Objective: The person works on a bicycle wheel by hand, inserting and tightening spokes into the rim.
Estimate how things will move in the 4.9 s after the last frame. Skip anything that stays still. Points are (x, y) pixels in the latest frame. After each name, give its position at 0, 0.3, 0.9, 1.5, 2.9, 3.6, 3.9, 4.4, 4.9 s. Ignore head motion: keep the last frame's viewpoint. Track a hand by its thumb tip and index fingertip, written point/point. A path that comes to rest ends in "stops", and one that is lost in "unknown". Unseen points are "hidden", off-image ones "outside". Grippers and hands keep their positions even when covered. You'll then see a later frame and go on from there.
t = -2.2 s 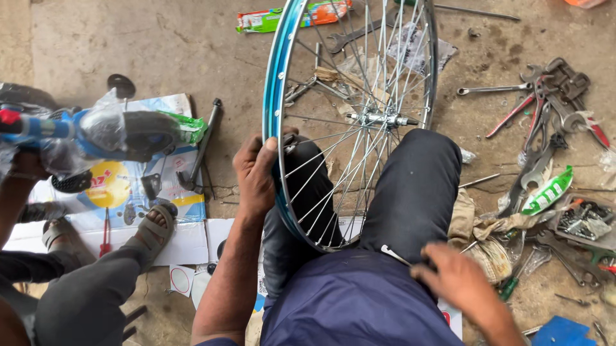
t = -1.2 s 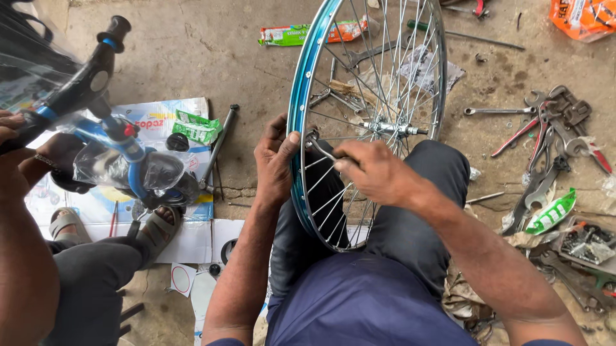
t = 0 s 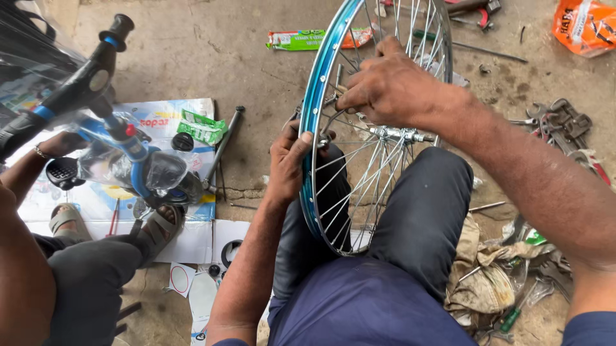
blue-rimmed spoked bicycle wheel: (375, 130) (374, 131) (374, 119) (374, 122) (375, 118) (375, 121) (378, 119) stops
small silver spanner: (333, 117) (328, 120) (334, 159) (402, 271) (409, 258) stops
small metal spoke tool: (323, 140) (323, 139) (324, 140) (323, 147) (311, 163) (318, 163) (320, 163) (313, 164) (313, 162)
left hand: (309, 133)/(316, 127) (307, 132)/(315, 126) (308, 134)/(322, 124) (308, 135)/(326, 129) (290, 156)/(296, 152) (297, 157)/(299, 151) (285, 156)/(294, 152) (297, 153)/(294, 152) (285, 154)/(295, 152)
right hand: (352, 105)/(343, 111) (345, 102)/(336, 117) (349, 189)/(349, 163) (423, 275)/(414, 268) (313, 161)/(304, 152) (302, 172)/(313, 171) (323, 183)/(324, 171) (313, 161)/(314, 157) (309, 159)/(321, 158)

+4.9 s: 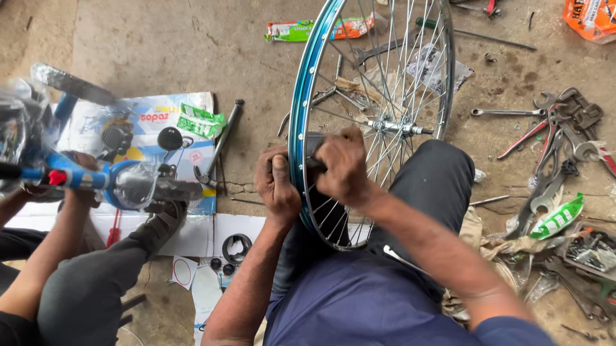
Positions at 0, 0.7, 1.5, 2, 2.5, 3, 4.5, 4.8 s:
left hand: (280, 156)/(291, 153) (287, 161)/(292, 156) (291, 163)/(297, 162) (301, 172)/(301, 164) (298, 166)/(303, 164) (293, 163)/(296, 160) (294, 165)/(290, 158) (300, 190)/(296, 172)
right hand: (305, 160)/(317, 159) (313, 166)/(308, 154) (321, 167)/(326, 162) (325, 167)/(327, 164) (310, 169)/(302, 153) (310, 161)/(321, 167) (301, 161)/(316, 159) (322, 167)/(320, 154)

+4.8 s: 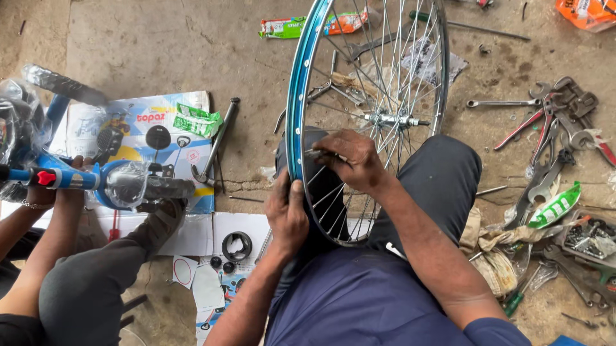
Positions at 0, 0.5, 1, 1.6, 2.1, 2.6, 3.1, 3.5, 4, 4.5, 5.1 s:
small metal spoke tool: (316, 154) (316, 93) (311, 128) (310, 130) (308, 132) (302, 136) (305, 126) (306, 128) (314, 126) (307, 133) (313, 128)
left hand: (297, 182)/(293, 165) (287, 130)/(292, 128) (281, 132)/(285, 129) (277, 132)/(280, 128) (281, 133)/(281, 127) (280, 131)/(280, 127) (263, 127)/(278, 128) (270, 124)/(281, 126) (287, 130)/(286, 128) (274, 130)/(286, 127) (270, 128)/(281, 120)
right hand: (319, 159)/(317, 145) (324, 101)/(328, 90) (311, 132)/(308, 120) (294, 123)/(306, 127) (312, 145)/(300, 120) (303, 138)/(295, 123) (311, 129)/(304, 114) (313, 131)/(305, 111) (310, 131)/(316, 123) (313, 137)/(297, 113) (310, 136)/(310, 124)

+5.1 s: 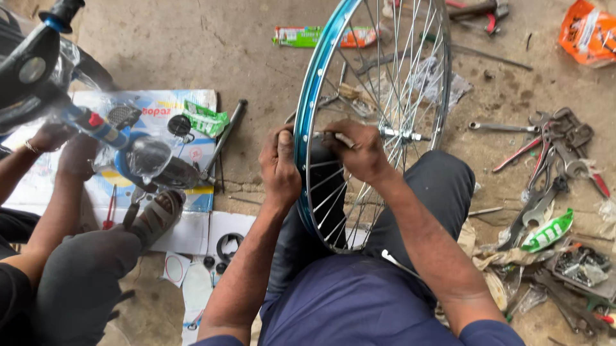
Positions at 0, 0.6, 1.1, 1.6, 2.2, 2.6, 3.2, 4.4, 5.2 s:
small silver spanner: (402, 266) (402, 266) (402, 266) (402, 266) (402, 266) (402, 266) (402, 266) (422, 207) (338, 151)
left hand: (285, 134)/(296, 127) (303, 136)/(299, 129) (300, 139)/(296, 130) (297, 141)/(293, 133) (294, 131)/(299, 127) (292, 131)/(296, 126) (292, 127)/(302, 122) (308, 140)/(315, 137) (309, 137)/(307, 114)
right hand: (322, 145)/(324, 133) (326, 141)/(319, 125) (314, 149)/(308, 119) (303, 134)/(323, 142) (320, 140)/(315, 125) (321, 144)/(316, 121) (328, 141)/(330, 129) (428, 228)/(426, 219) (342, 170)/(344, 171)

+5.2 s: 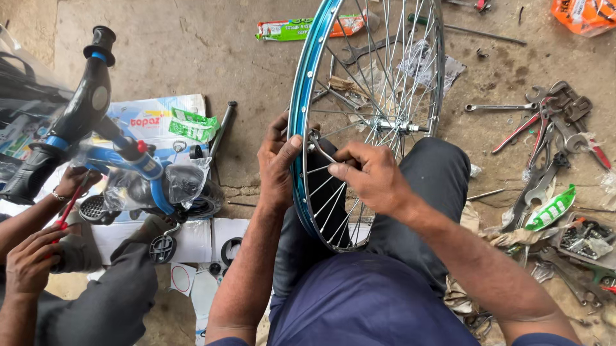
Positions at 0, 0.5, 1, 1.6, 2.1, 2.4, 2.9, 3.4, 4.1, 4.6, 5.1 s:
small silver spanner: (327, 157) (345, 182) (318, 114) (326, 148) (313, 172) (351, 179) (320, 161) (313, 169) (333, 96) (300, 107) (303, 110)
left hand: (298, 139)/(294, 114) (298, 137)/(305, 127) (301, 140)/(308, 127) (303, 141)/(312, 125) (298, 142)/(317, 127) (301, 141)/(314, 129) (301, 136)/(313, 127) (295, 133)/(316, 131) (299, 130)/(308, 134) stops
right hand: (335, 169)/(337, 169) (352, 187)/(349, 167) (345, 96)/(335, 109) (364, 169)/(352, 146) (318, 174)/(318, 159) (359, 188)/(361, 169) (333, 171)/(332, 159) (323, 180)/(322, 167) (367, 76)/(360, 81) (332, 85)/(322, 89) (344, 77)/(323, 91)

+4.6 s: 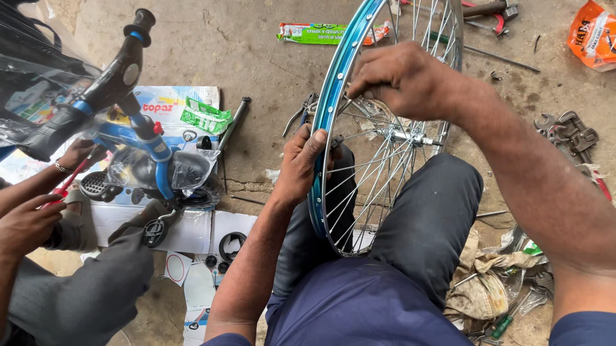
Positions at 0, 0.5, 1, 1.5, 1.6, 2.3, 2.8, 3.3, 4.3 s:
small silver spanner: (345, 106) (345, 111) (363, 115) (348, 152) (340, 161) (345, 145) (330, 162) (347, 105) (338, 170)
left hand: (321, 132)/(327, 142) (322, 132)/(329, 141) (324, 134)/(325, 132) (322, 133)/(324, 133) (319, 133)/(328, 134) (315, 133)/(324, 135) (312, 134)/(322, 131) (316, 130)/(323, 126) (322, 128)/(339, 123)
right hand: (361, 92)/(351, 95) (373, 85)/(351, 96) (377, 122)/(384, 136) (356, 163)/(352, 167) (345, 168)/(343, 169) (363, 157)/(367, 157) (330, 173)/(332, 159) (372, 96)/(364, 103) (336, 190)/(338, 171)

